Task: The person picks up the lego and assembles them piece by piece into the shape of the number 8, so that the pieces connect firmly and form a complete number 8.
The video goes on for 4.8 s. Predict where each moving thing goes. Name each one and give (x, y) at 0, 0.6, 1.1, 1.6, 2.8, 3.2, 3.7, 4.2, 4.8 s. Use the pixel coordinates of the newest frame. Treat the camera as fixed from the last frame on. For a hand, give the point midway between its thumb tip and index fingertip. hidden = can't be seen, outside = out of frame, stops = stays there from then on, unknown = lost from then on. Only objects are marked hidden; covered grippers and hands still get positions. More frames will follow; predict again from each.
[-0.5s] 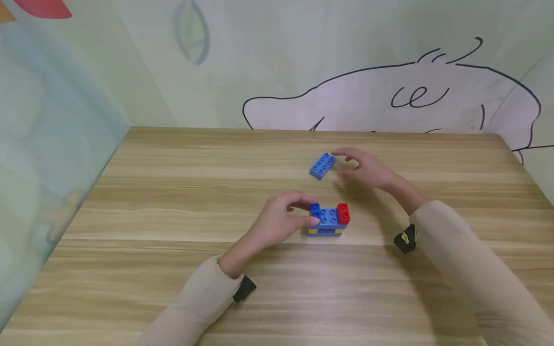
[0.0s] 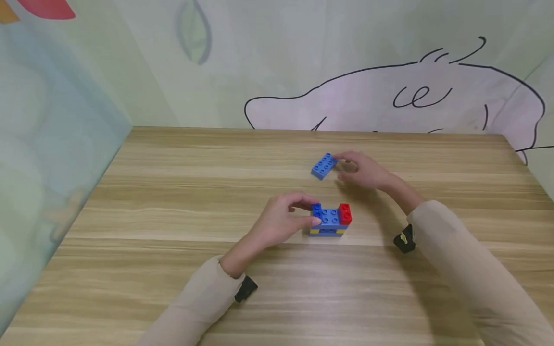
light blue eight-stud lego brick: (325, 165) (330, 168) (329, 170) (333, 174) (335, 205) stops
right hand: (324, 166) (331, 168) (327, 173) (331, 176) (336, 205) (335, 207) stops

